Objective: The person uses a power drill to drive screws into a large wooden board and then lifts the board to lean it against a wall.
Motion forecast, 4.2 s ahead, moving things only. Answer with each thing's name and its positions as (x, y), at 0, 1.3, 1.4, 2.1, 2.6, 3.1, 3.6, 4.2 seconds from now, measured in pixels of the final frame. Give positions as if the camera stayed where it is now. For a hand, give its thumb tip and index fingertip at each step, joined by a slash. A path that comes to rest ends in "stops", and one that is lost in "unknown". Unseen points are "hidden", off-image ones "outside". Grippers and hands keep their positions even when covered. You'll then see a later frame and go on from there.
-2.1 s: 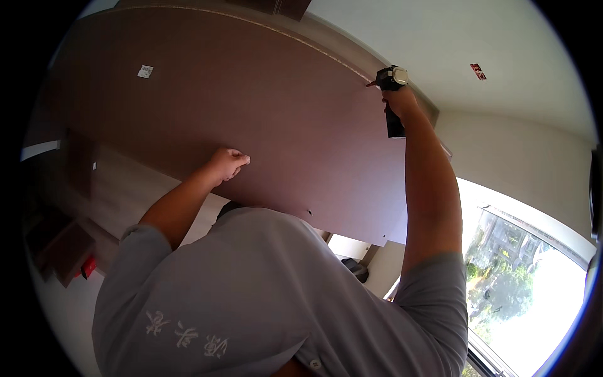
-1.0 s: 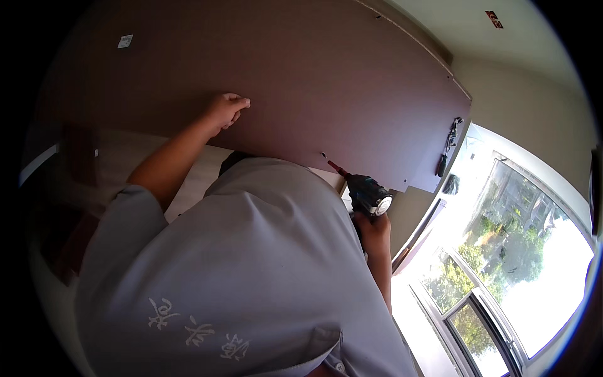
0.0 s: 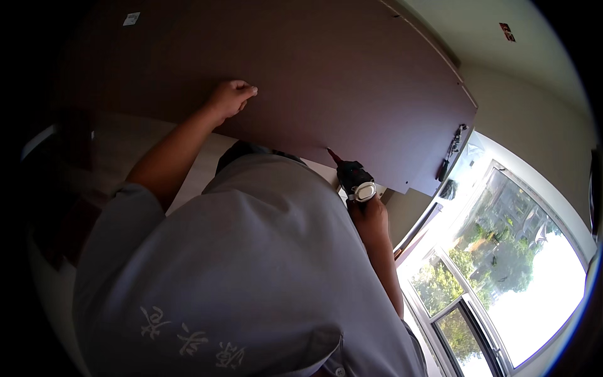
cordless power drill with red bit: (355, 179) (354, 184) (361, 190) (371, 201) (378, 217) (366, 192) (366, 158) (366, 156)
left hand: (256, 89)/(254, 96) (257, 89)/(255, 96) (256, 90)/(254, 97) (309, 143)/(309, 131) (325, 156)/(328, 151) (323, 147)/(325, 142) (293, 134)/(295, 144) (300, 134)/(303, 141)
right hand: (350, 200)/(359, 189) (350, 202)/(362, 189) (355, 207)/(365, 195) (358, 216)/(370, 207) (364, 232)/(371, 220) (349, 206)/(369, 184) (352, 168)/(378, 154) (354, 162)/(372, 146)

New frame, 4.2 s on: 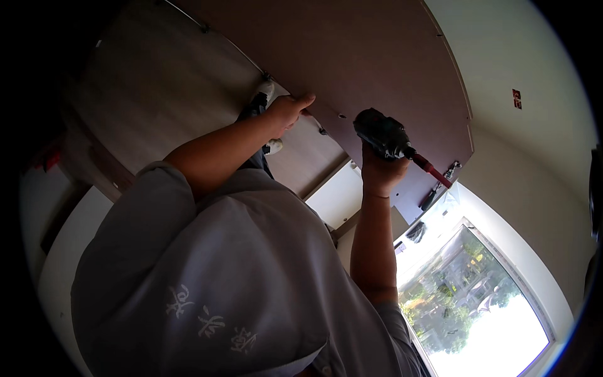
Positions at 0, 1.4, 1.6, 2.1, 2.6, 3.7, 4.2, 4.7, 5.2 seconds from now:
cordless power drill with red bit: (383, 134) (366, 124) (361, 120) (360, 122) (398, 173) (387, 134) (381, 138) (374, 122) (370, 118)
left hand: (314, 95)/(311, 108) (338, 114)/(331, 117) (338, 118)/(331, 115) (336, 119)/(331, 113) (336, 120)/(331, 121) (337, 122)/(334, 121) (290, 127)/(293, 123) (283, 136)/(293, 131) (282, 138)/(293, 134)
right hand: (369, 136)/(392, 127) (359, 139)/(385, 131) (357, 133)/(381, 124) (360, 132)/(380, 127) (374, 203)/(379, 165) (374, 155)/(377, 152) (368, 160)/(371, 157) (367, 152)/(370, 150) (371, 151)/(374, 147)

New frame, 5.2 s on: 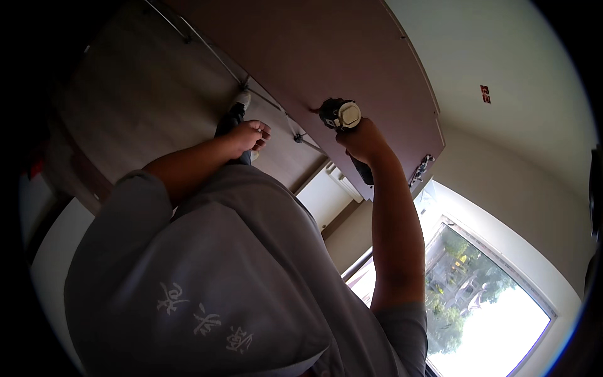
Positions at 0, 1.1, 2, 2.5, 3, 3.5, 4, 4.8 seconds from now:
cordless power drill with red bit: (340, 115) (342, 165) (264, 9) (333, 84) (348, 103) stops
single white-tipped screw: hidden (282, 104) (238, 1) (353, 44) (363, 58) stops
left hand: (259, 137)/(269, 133) (283, 96)/(288, 104) (233, 1)/(230, 14) (226, 48)/(239, 22) (245, 56)/(251, 29) (199, 112)/(197, 100) (230, 195)/(223, 185) (244, 203)/(235, 196)
right hand: (342, 138)/(344, 136) (321, 183)/(324, 156) (243, 41)/(251, 41) (332, 102)/(338, 82) (347, 120)/(354, 105) (407, 188)/(410, 189) (423, 148)/(424, 155) (433, 149)/(431, 146)

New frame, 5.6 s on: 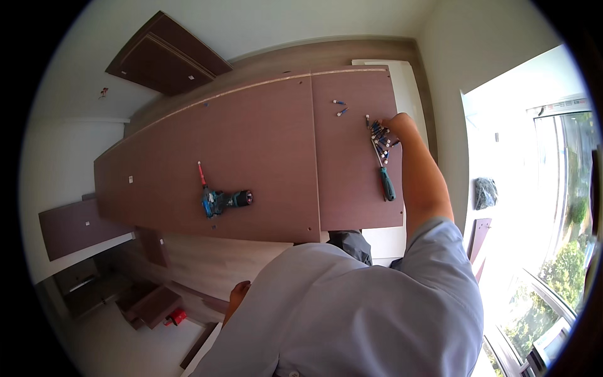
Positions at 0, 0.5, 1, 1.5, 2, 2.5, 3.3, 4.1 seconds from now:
handful of dark screws with white heads: hidden hidden hidden (401, 130) (408, 142) (371, 143) (369, 146) (376, 118)
left hand: (249, 283)/(248, 279) (255, 287)/(256, 283) (252, 276)/(253, 272) (256, 275)/(255, 272) (259, 277)/(258, 273) (268, 237)/(269, 230) (289, 207)/(288, 202) (260, 240)/(259, 238)
right hand: (383, 122)/(397, 127) (398, 116)/(396, 122) (399, 135)/(411, 149) (391, 130)/(402, 134) (408, 128)/(403, 133) (376, 127)/(365, 122) (365, 133)/(364, 133) (369, 122)/(377, 112)

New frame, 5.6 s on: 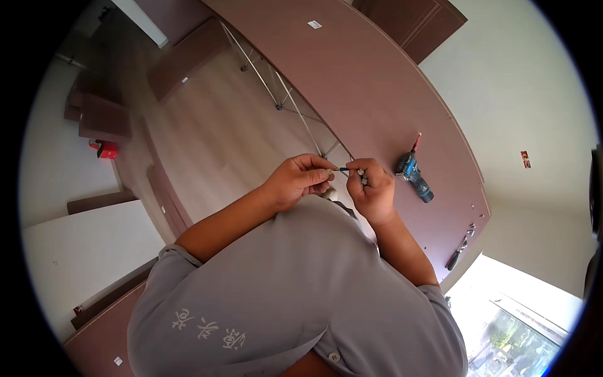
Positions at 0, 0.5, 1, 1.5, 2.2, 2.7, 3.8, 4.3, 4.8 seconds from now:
cordless power drill with red bit: (411, 171) (411, 171) (411, 171) (411, 171) (411, 171) (405, 166) (252, 6) (237, 1) outside
handful of dark screws with white heads: (362, 176) (342, 101) (325, 54) (298, 46) (293, 55) (242, 75) (192, 29) (189, 25) (195, 15)
single white-tipped screw: (419, 134) (419, 134) (419, 134) (419, 134) (419, 134) (424, 138) (231, 11) (222, 6) (218, 3)
left hand: (324, 172)/(331, 169) (313, 99)/(315, 96) (299, 47)/(303, 40) (298, 45)/(301, 48) (305, 45)/(306, 47) (247, 62)/(250, 62) (195, 21)/(198, 23) (193, 17)/(195, 19) (204, 5)/(207, 8)
right hand: (349, 173)/(350, 168) (332, 101)/(333, 96) (318, 52)/(316, 50) (290, 31)/(294, 29) (414, 166)/(424, 159) (406, 181)/(415, 162) (246, 8)/(249, 9) (231, 3)/(233, 6) (218, 0)/(224, 3)

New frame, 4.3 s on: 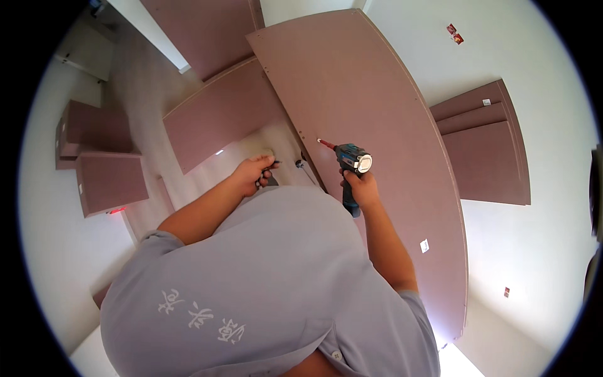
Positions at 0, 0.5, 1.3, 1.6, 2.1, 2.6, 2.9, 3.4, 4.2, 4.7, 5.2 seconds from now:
cordless power drill with red bit: (353, 162) (341, 159) (346, 160) (337, 161) (332, 175) (329, 173) (323, 158) (332, 152) (325, 192) (329, 202) (326, 170)
handful of dark screws with white heads: (265, 174) (266, 128) (268, 143) (271, 143) (279, 149) (277, 136) (277, 140) (276, 140) (268, 161) (279, 164) (281, 132)
left hand: (272, 158)/(274, 160) (284, 111)/(288, 116) (287, 131)/(290, 134) (295, 131)/(297, 135) (305, 141)/(307, 146) (289, 125)/(291, 132) (286, 129)/(291, 133) (289, 129)/(290, 132) (282, 151)/(283, 157) (297, 157)/(296, 165) (296, 123)/(297, 128)
right hand: (348, 174)/(346, 171) (331, 168)/(338, 171) (334, 169)/(337, 172) (323, 171)/(326, 167) (317, 180)/(322, 175) (313, 178)/(320, 181) (311, 165)/(322, 166) (320, 163)/(325, 166) (313, 203)/(316, 193) (317, 213)/(318, 202) (310, 173)/(312, 175)

